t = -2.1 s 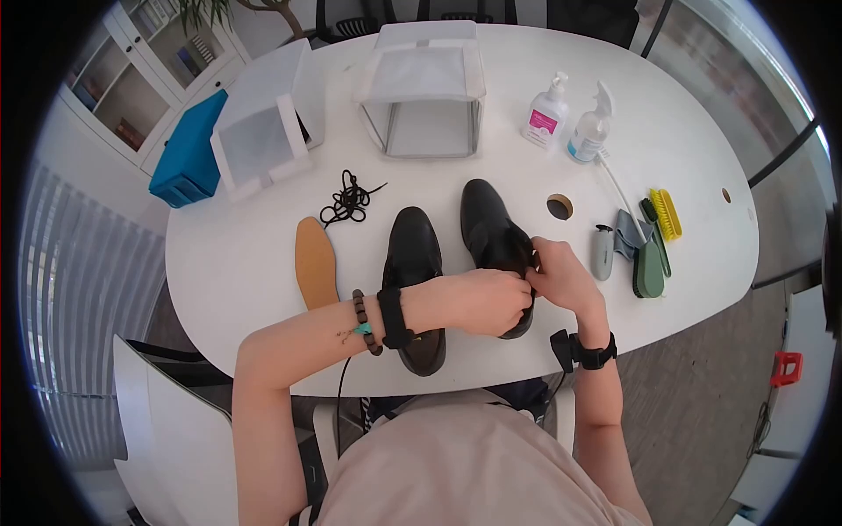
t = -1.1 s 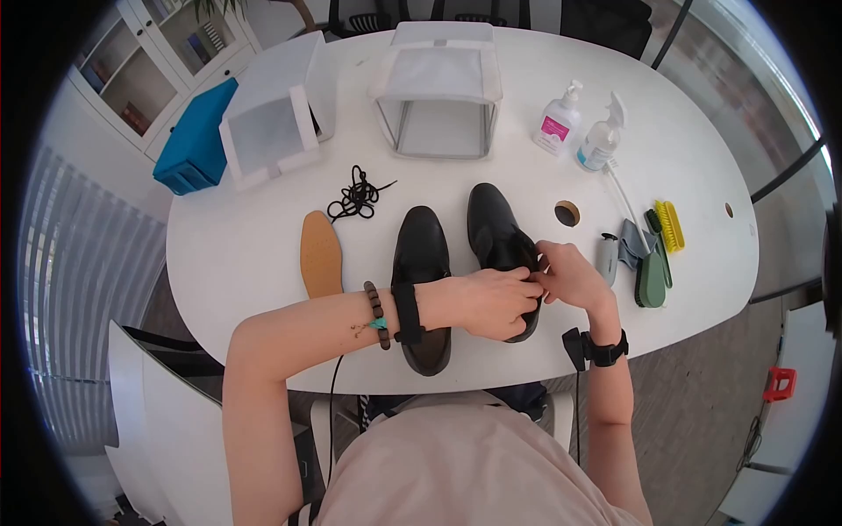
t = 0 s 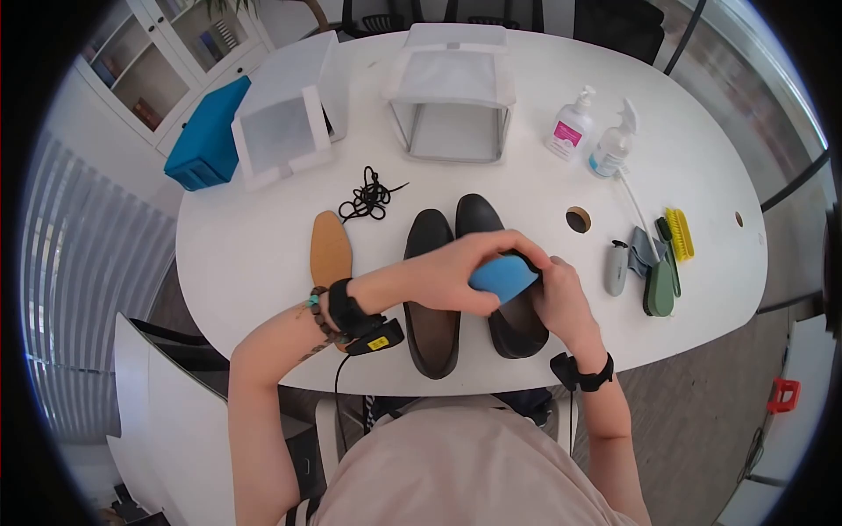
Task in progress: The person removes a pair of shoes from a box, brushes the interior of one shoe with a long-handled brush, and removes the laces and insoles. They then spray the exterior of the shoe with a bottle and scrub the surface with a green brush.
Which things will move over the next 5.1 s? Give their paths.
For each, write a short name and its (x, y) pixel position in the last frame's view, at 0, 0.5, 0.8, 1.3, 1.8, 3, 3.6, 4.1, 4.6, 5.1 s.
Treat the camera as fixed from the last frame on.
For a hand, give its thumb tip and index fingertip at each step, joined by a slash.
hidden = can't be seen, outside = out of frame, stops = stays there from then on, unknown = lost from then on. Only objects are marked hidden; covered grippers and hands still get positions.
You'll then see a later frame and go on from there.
tan insole with blue underside: (503, 277) (310, 246) (308, 247) (327, 269) (329, 273) stops
left hand: (494, 307)/(535, 278) (230, 312)/(232, 248) (318, 303)/(335, 282) (343, 330)/(355, 318) (362, 356)/(359, 333) (431, 329)/(433, 323) (437, 326)/(437, 323) stops
right hand: (540, 287)/(529, 262) (541, 287)/(530, 251) (539, 287)/(529, 250) (538, 286)/(529, 250) (536, 286)/(528, 250) (625, 153)/(654, 132) (611, 145)/(637, 128) (612, 133)/(629, 123) (605, 117)/(611, 112) (603, 114)/(609, 108)

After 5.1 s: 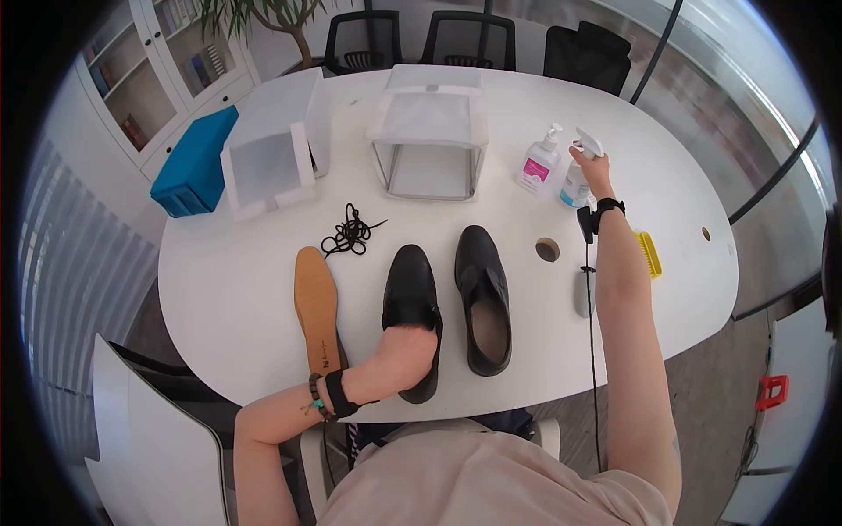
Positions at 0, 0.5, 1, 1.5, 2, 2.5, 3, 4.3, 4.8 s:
right hand: (570, 149)/(575, 143) (570, 149)/(575, 145) (576, 148)/(576, 144) (572, 153)/(575, 143) (572, 154)/(578, 145) (574, 153)/(581, 142) (571, 152)/(577, 141) (570, 151)/(575, 141) (584, 135)/(585, 139)

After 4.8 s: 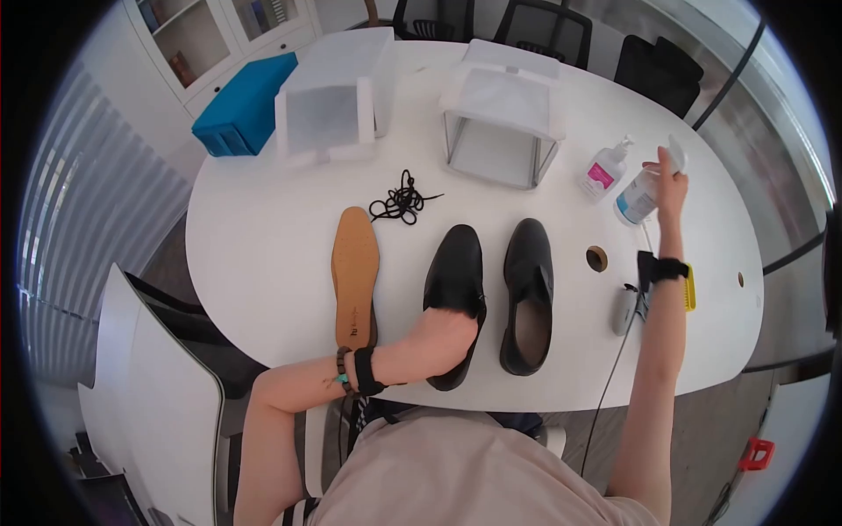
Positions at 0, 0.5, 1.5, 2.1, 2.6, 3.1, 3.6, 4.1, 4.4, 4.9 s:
black leather shoe: (455, 297) (454, 300) (450, 260) (460, 264) (455, 252) (438, 245) (427, 222) (456, 250) (458, 254) (463, 265)
clear trigger spray bottle: (645, 189) (573, 314) (557, 323) (547, 311) (542, 361) (537, 382) (552, 361) (563, 315) (553, 325) (480, 361)
left hand: (456, 338)/(462, 329) (484, 335)/(459, 340) (458, 299)/(457, 266) (466, 306)/(469, 278) (446, 261)/(483, 259) (451, 251)/(449, 228) (463, 265)/(462, 244) (457, 302)/(481, 273) (461, 288)/(482, 264) (441, 330)/(458, 311)
right hand: (656, 153)/(655, 157) (553, 300)/(536, 274) (533, 306)/(520, 278) (529, 279)/(516, 255) (513, 352)/(513, 334) (512, 381)/(516, 363) (526, 359)/(524, 330) (545, 294)/(558, 279) (531, 314)/(540, 294) (444, 364)/(452, 332)

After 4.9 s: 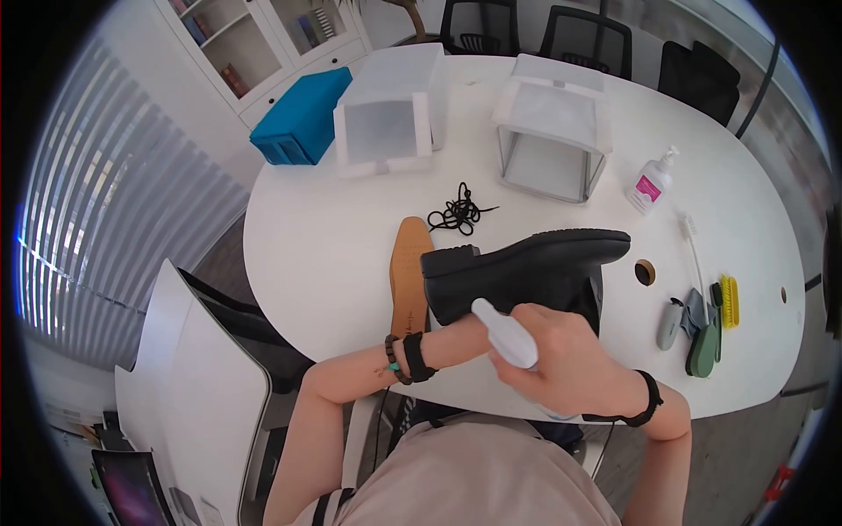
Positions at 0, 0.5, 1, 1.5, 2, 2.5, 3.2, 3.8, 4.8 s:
black leather shoe: (517, 275) (511, 275) (489, 259) (511, 250) (500, 264) (494, 290) (498, 293) stops
clear trigger spray bottle: (529, 362) (470, 367) (562, 331) (593, 324) (557, 381) (701, 239) (689, 225) stops
left hand: (493, 337)/(510, 319) (489, 323)/(508, 299) (496, 306)/(517, 278) (520, 303)/(528, 268) (477, 257)/(507, 254) (503, 278)/(510, 279) (520, 278)/(522, 286) (531, 297)/(529, 303) (525, 297)/(528, 300)
right hand: (495, 363)/(504, 334) (458, 381)/(462, 341) (534, 336)/(550, 305) (577, 308)/(588, 292) (539, 376)/(548, 350) (708, 217)/(715, 199) (697, 205)/(714, 197) (693, 214)/(721, 199) (725, 323)/(726, 321)

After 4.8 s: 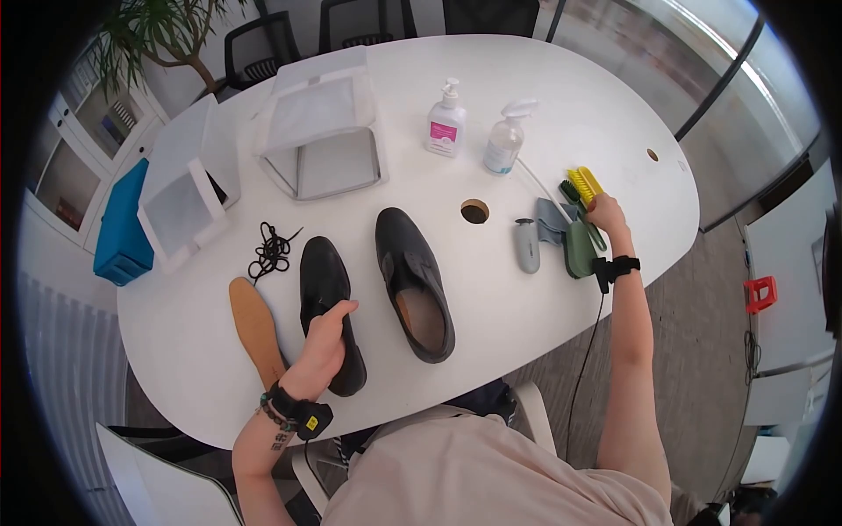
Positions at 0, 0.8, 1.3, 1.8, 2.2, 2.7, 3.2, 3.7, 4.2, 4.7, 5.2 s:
black leather shoe: (413, 283) (413, 283) (413, 283) (411, 276) (451, 249) (420, 254) stops
black leather shoe: (329, 312) (328, 317) (324, 320) (323, 331) (331, 324) (341, 307) stops
green long-handled shoe brush: (579, 210) (579, 218) (535, 183) (372, 243) (398, 216) (285, 280) (217, 312) (194, 288) (213, 265) (249, 260) (258, 281)
left hand: (352, 300)/(360, 301) (346, 308)/(351, 309) (311, 318)/(327, 306) (307, 328)/(326, 317) (316, 321)/(337, 310) (327, 309)/(348, 299) (331, 328)/(348, 306) (363, 344)/(361, 303) (354, 336)/(354, 304) stops
right hand: (591, 211)/(591, 209) (590, 216)/(594, 212) (580, 209)/(570, 195) (425, 280)/(432, 253) (469, 242)/(469, 223) (426, 297)/(405, 255) (384, 295)/(331, 272) (393, 254)/(340, 237) (380, 243)/(332, 224) (383, 251)/(340, 230) (386, 267)/(341, 245)

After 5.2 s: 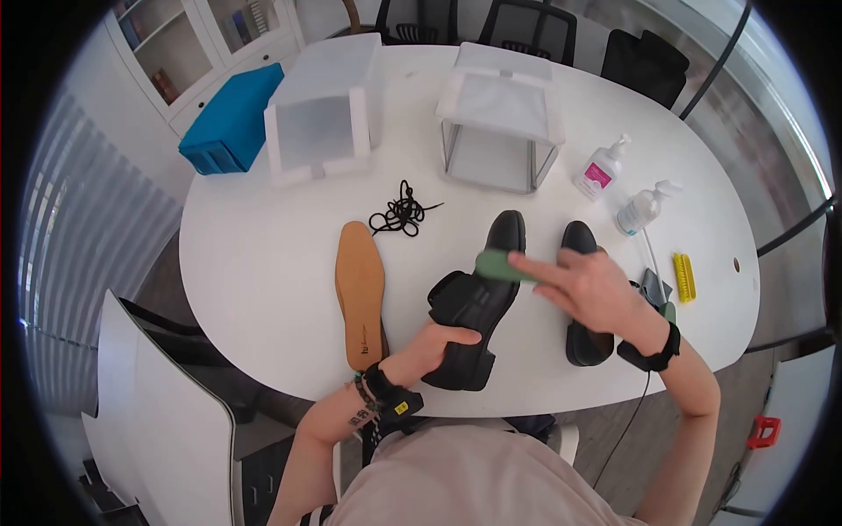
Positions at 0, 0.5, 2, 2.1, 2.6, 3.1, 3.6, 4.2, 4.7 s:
green long-handled shoe brush: (520, 270) (497, 320) (465, 381) (466, 377) (468, 363) (495, 299) (473, 353) (486, 323) (502, 266)
left hand: (475, 338)/(483, 305) (445, 297)/(472, 290) (451, 286)/(470, 290) (451, 287)/(471, 292) (440, 281)/(467, 281) (441, 290)/(467, 292) stops
right hand: (549, 286)/(521, 249) (525, 330)/(496, 292) (496, 392)/(464, 375) (497, 390)/(463, 373) (495, 372)/(466, 347) (505, 340)/(486, 302) (506, 355)/(473, 329) (517, 336)/(484, 307) (523, 276)/(497, 241)

